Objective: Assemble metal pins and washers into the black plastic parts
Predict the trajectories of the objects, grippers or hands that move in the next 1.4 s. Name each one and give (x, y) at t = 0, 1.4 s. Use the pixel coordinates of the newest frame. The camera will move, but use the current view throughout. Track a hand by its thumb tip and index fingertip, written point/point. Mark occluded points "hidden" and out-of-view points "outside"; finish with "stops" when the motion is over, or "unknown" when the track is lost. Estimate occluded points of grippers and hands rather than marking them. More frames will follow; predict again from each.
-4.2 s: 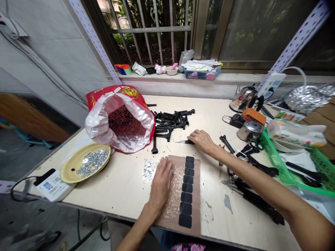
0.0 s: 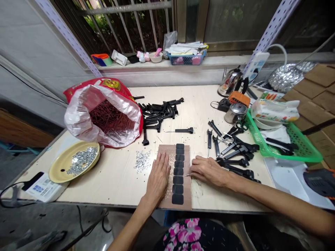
left hand: (169, 167)/(169, 154) (154, 152)/(156, 154)
right hand: (192, 172)/(196, 174) (174, 144)/(170, 143)

